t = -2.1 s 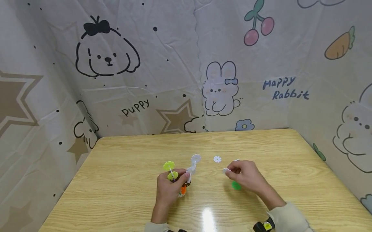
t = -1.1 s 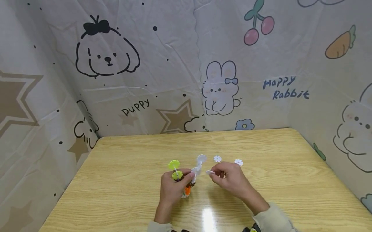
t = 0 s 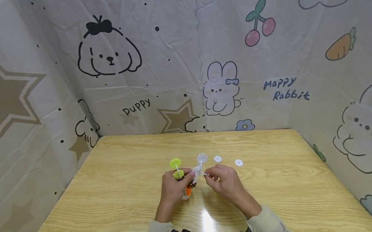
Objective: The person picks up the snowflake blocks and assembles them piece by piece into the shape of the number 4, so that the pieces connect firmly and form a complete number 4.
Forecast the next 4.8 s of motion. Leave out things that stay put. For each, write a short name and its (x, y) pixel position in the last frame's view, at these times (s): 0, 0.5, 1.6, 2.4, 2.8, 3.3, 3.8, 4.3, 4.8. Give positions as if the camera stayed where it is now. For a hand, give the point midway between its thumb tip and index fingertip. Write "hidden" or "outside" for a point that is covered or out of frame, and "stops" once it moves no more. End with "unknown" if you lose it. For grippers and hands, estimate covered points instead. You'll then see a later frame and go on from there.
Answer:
white snowflake block: (205, 174) (204, 174) (202, 179) (198, 171) stops
right hand: (205, 174) (205, 175) (204, 179) (208, 173) (214, 171) (226, 169) (233, 174) (235, 179) (234, 183)

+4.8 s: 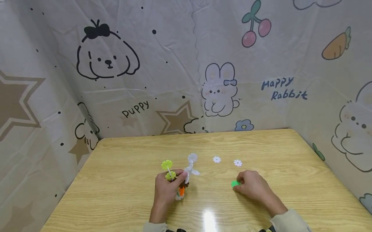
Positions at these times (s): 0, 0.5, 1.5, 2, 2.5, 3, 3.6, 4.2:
multicolored snowflake block assembly: (180, 179) (180, 179) (181, 179) (182, 179) (183, 180) (184, 180) (185, 181) (188, 182)
white snowflake block: (195, 173) (196, 173) (197, 173) (198, 175) (200, 175) (200, 177) (202, 178) (204, 180)
green snowflake block: (235, 184) (236, 183) (229, 180) (219, 177) (212, 177) (208, 178) (209, 179) (210, 181)
left hand: (186, 171) (186, 171) (187, 172) (188, 173) (190, 173) (190, 174) (192, 175) (194, 176)
right hand: (233, 183) (234, 182) (226, 180) (217, 178) (211, 178) (207, 179) stops

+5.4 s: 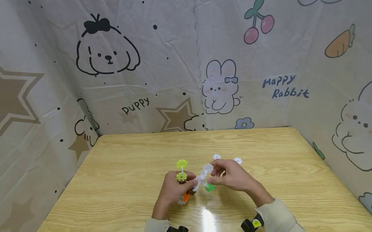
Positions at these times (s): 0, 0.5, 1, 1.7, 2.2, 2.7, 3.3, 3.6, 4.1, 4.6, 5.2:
multicolored snowflake block assembly: (191, 182) (192, 184) (194, 183) (194, 178) (194, 172) (195, 167) (191, 167) (189, 168) (186, 169) (183, 168) (178, 167)
green snowflake block: (210, 187) (211, 191) (210, 193) (210, 188) (210, 182) (209, 178) (203, 179) (201, 181) (198, 182) (193, 180) (187, 178)
left hand: (196, 177) (199, 179) (199, 179) (199, 173) (190, 169) (188, 173) (195, 171) (195, 171) (195, 171) (191, 171) (184, 170)
right hand: (207, 174) (203, 178) (204, 182) (206, 178) (208, 171) (208, 167) (206, 167) (203, 169) (200, 170) (201, 166) (213, 156)

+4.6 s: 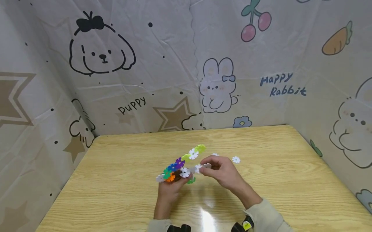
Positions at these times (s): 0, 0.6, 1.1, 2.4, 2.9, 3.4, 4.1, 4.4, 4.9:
multicolored snowflake block assembly: (181, 168) (175, 168) (173, 169) (171, 168) (172, 168) (172, 168) (173, 166) stops
green snowflake block: (191, 180) (185, 179) (182, 181) stops
white snowflake block: (216, 155) (216, 155) (216, 155) (213, 155) (214, 156) (214, 158) (214, 158) (212, 156) (203, 156)
left hand: (189, 171) (182, 170) (180, 171) (177, 172) (178, 171) (177, 170) (178, 170) stops
right hand: (199, 166) (211, 156) (215, 152) (214, 157) (215, 157) (215, 160) (215, 158) (213, 156) (205, 156)

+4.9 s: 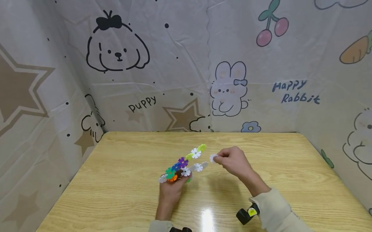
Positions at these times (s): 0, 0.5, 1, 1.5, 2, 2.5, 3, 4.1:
white snowflake block: (213, 158) (205, 159) (198, 161) (196, 163) (195, 165) hidden hidden (189, 163)
right hand: (214, 159) (205, 160) (199, 161) (198, 163) (198, 165) (198, 167) (196, 166) (223, 160)

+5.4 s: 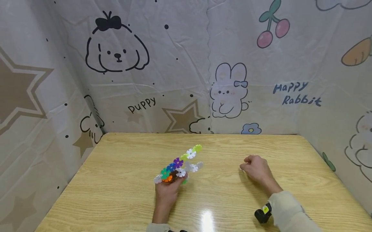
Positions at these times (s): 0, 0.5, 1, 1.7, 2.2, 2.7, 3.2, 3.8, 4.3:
green snowflake block: (184, 181) (185, 182) (185, 182) (186, 182) (187, 183) (187, 184) (188, 184) stops
white snowflake block: (187, 166) (188, 166) (188, 167) (189, 167) (191, 167) (192, 168) (192, 168) stops
white snowflake block: (242, 168) (243, 166) (243, 165) (242, 167) (233, 161) (228, 159) (221, 159) (210, 160) (204, 163)
right hand: (241, 162) (242, 165) (241, 166) (240, 166) (231, 162) (226, 160) (220, 160) (209, 162) (204, 164)

